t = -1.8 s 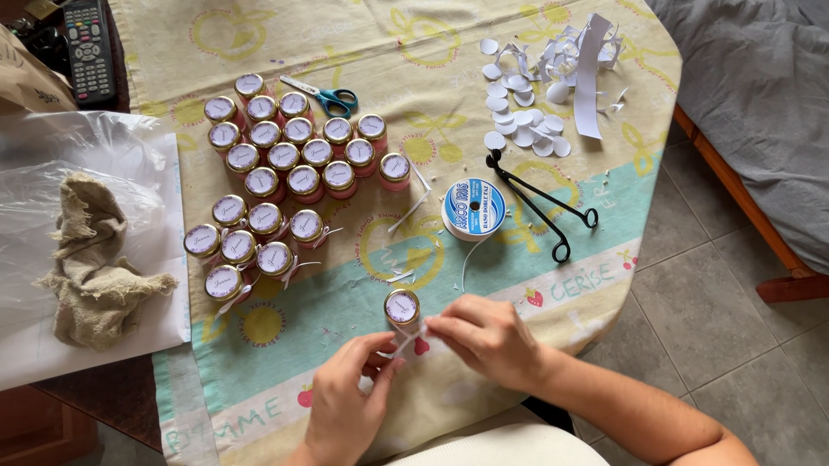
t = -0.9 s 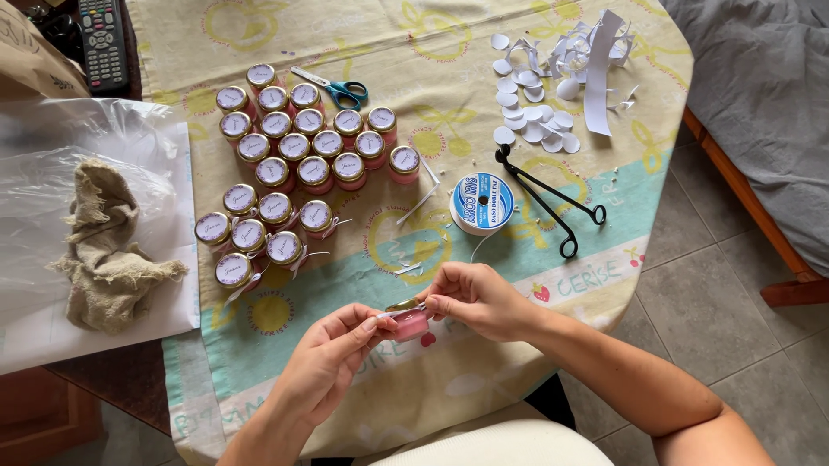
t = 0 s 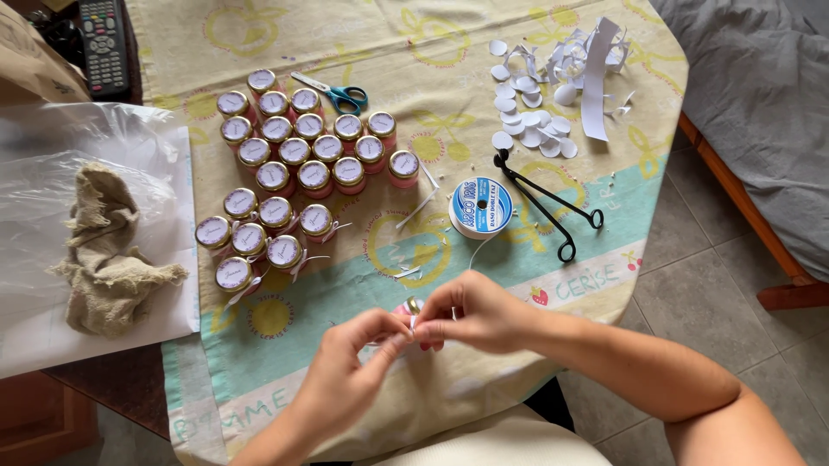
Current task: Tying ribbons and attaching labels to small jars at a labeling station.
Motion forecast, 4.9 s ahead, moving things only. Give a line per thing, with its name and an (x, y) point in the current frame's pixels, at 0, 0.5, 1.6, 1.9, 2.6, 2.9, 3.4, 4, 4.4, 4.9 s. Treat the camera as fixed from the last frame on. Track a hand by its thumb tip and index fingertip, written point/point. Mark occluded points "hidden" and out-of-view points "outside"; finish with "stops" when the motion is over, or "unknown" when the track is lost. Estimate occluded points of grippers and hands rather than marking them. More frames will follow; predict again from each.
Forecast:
small pink jar with gold lid: (409, 313) (405, 323) (399, 303) (395, 307) (387, 317) (387, 316) (387, 317) (398, 319) (407, 330) (411, 330)
short white ribbon piece: (412, 324) (410, 310) (397, 311) (392, 310) (392, 342) (392, 342) (387, 337) (405, 334) (404, 322) (392, 318)
left hand: (411, 337)/(414, 345) (404, 344)/(410, 321) (363, 350)/(373, 326) (347, 318)/(355, 302) (392, 334)/(373, 297) (395, 333)/(386, 297) (379, 324)/(404, 301) (383, 345)/(388, 344) (401, 331)/(395, 322) (394, 324)/(394, 322)
right hand: (413, 336)/(414, 339) (422, 299)/(436, 313) (421, 279)/(424, 284) (430, 300)/(439, 305) (420, 311)/(416, 298) (406, 317)/(414, 315) (411, 321)/(415, 320) (421, 335)/(424, 336) (423, 322)/(418, 327) (401, 321)/(400, 320)

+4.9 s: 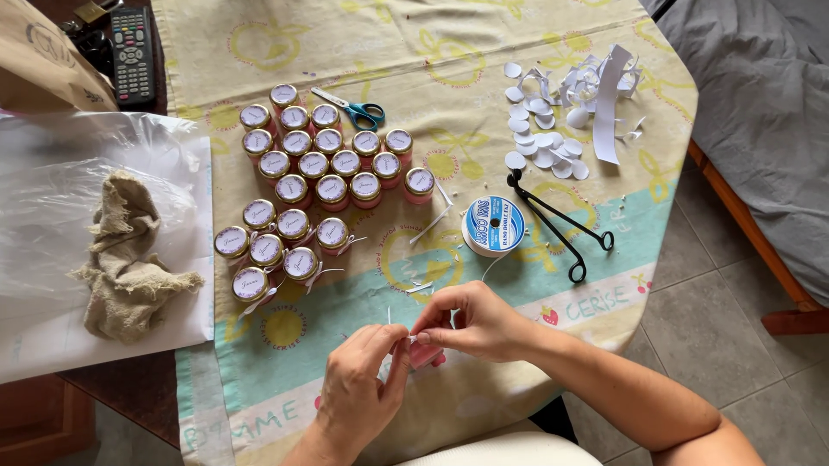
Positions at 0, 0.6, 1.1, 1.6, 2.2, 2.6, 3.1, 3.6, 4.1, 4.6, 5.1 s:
short white ribbon piece: (409, 339) (406, 348) (406, 350) (402, 348) (413, 354) (417, 351) (417, 352) (416, 357) (415, 355) (419, 353) (423, 354)
left hand: (407, 343)/(407, 341) (391, 340)/(376, 350) (411, 354)/(411, 358) (400, 365)/(404, 361) (402, 352)/(410, 347) (407, 353)/(409, 353) (407, 358)/(408, 354) (403, 359)/(406, 354) (390, 361)/(394, 370) (400, 364)/(403, 356) (416, 360)/(411, 375)
right hand: (414, 340)/(413, 338) (420, 340)/(415, 351) (397, 355)/(409, 350) (405, 350)/(406, 352) (410, 349)/(414, 355) (421, 337)/(416, 345) (418, 347)/(419, 351) (410, 368)/(421, 353) (428, 351)/(440, 341) (443, 337)/(423, 336) (436, 353)/(433, 348)

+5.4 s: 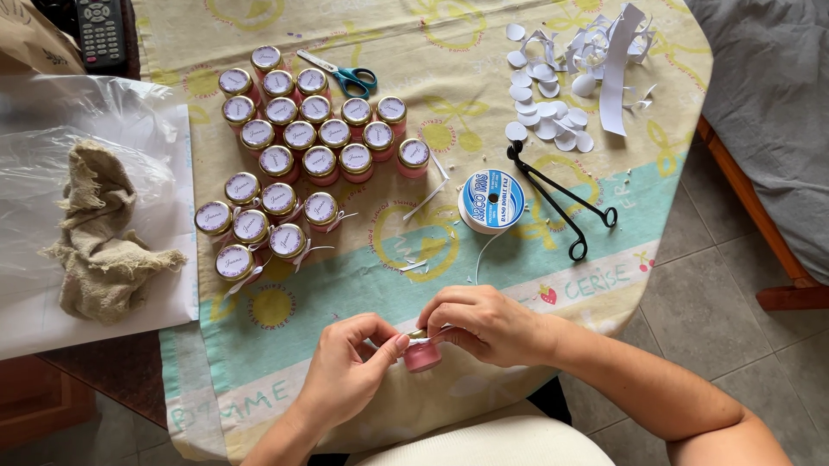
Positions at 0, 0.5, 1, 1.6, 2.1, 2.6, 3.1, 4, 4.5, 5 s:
small pink jar with gold lid: (420, 351) (425, 349) (419, 350) (418, 347) (414, 339) (412, 337) (410, 340) (411, 339) (414, 330) (412, 319)
left hand: (407, 338)/(404, 354) (414, 362)/(410, 360) (416, 347)/(407, 359) (411, 363)/(404, 371) (429, 365)/(412, 310) (423, 353)/(410, 316) (420, 355)/(411, 322) (423, 360)/(412, 319) (423, 353)/(408, 312) (403, 342)/(392, 325)
right hand: (436, 333)/(429, 333) (451, 351)/(423, 323) (428, 368)/(420, 343) (427, 367)/(421, 338) (426, 362)/(432, 318) (436, 341)/(435, 334) (428, 363)/(439, 363) (433, 358)/(426, 345) (431, 345)/(427, 337) (430, 344)/(415, 310)

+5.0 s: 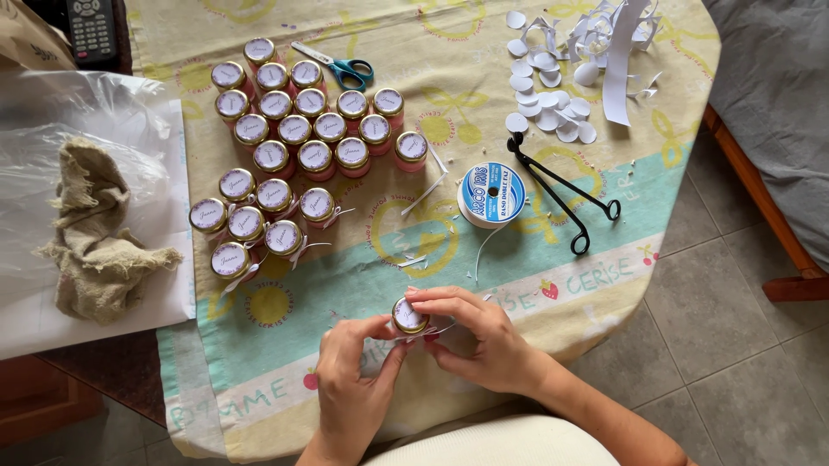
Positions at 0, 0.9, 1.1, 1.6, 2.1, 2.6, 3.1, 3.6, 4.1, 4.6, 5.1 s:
small pink jar with gold lid: (411, 318) (405, 299) (404, 300) (402, 301) (402, 306) (406, 301) stops
short white ribbon piece: (420, 335) (409, 314) (409, 314) (408, 319) (408, 326) (408, 315) stops
left hand: (403, 341)/(391, 324) (406, 318)/(402, 319) (405, 318)/(403, 319) (406, 316)/(399, 321) (393, 324)/(391, 326) (400, 322)/(392, 313) (406, 322)/(397, 323) (409, 323)/(403, 324) (408, 323)/(404, 323) (418, 325)/(376, 279) (406, 323)/(383, 319)
right hand: (429, 343)/(414, 310) (413, 324)/(423, 303) (415, 324)/(424, 311) (415, 325)/(419, 317) (431, 319)/(427, 325) (418, 327)/(417, 266) (416, 322)/(416, 267) (415, 317)/(415, 270) (415, 318)/(418, 269) (418, 319)/(408, 285) (416, 323)/(408, 298)

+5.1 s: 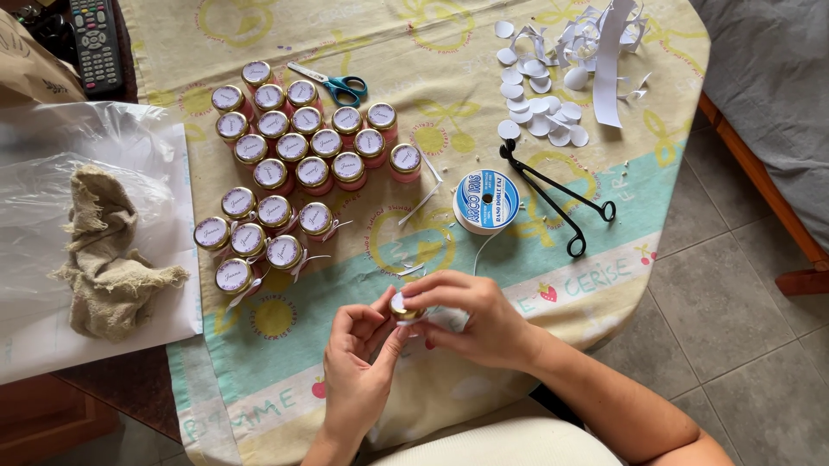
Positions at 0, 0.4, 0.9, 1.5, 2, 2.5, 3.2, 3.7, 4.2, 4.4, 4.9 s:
small pink jar with gold lid: (407, 309) (407, 302) (406, 303) (396, 236) (386, 221) (388, 227) (389, 218) stops
short white ribbon piece: (407, 324) (410, 313) (411, 315) (409, 244) (397, 224) stops
left hand: (406, 330)/(382, 327) (415, 329)/(408, 317) (417, 328)/(410, 317) (409, 250)/(388, 213) (395, 228)/(381, 204) (399, 233)/(385, 206) (389, 226)/(373, 197) (390, 218)/(374, 227) (394, 233)/(376, 224) (394, 231)/(382, 226) (389, 226)/(384, 228)
right hand: (414, 330)/(404, 306) (419, 316)/(427, 313) (416, 326)/(425, 316) (406, 257)/(410, 218) (409, 231)/(409, 230) (412, 234)/(414, 236) (407, 229)/(398, 211) (403, 231)/(396, 209) (406, 232)/(401, 212) (406, 232)/(401, 213) (404, 230)/(400, 220)

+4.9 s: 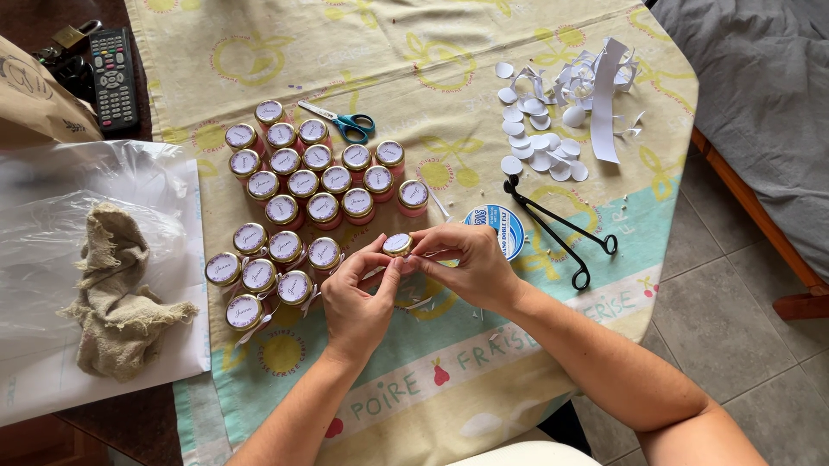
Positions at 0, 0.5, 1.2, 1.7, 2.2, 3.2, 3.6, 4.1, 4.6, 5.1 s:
small pink jar with gold lid: (399, 250) (403, 253) (402, 252) (398, 250) (397, 253) (402, 272) (407, 267) (413, 269) stops
left hand: (398, 261)/(394, 263) (394, 262)/(393, 266) (403, 265)/(398, 264) (399, 259)/(395, 266) (412, 267)/(382, 261) (423, 283)/(406, 251) (407, 275)/(401, 252) (414, 267)/(408, 254) (420, 275)/(408, 255) (424, 284)/(406, 251)
right hand: (414, 265)/(410, 255) (419, 254)/(416, 252) (414, 265)/(413, 243) (412, 266)/(411, 263) (412, 265)/(412, 262) (416, 278)/(416, 270) (577, 262)/(587, 234) (426, 293)/(429, 300) (430, 294)/(432, 298) (534, 239)/(535, 226)

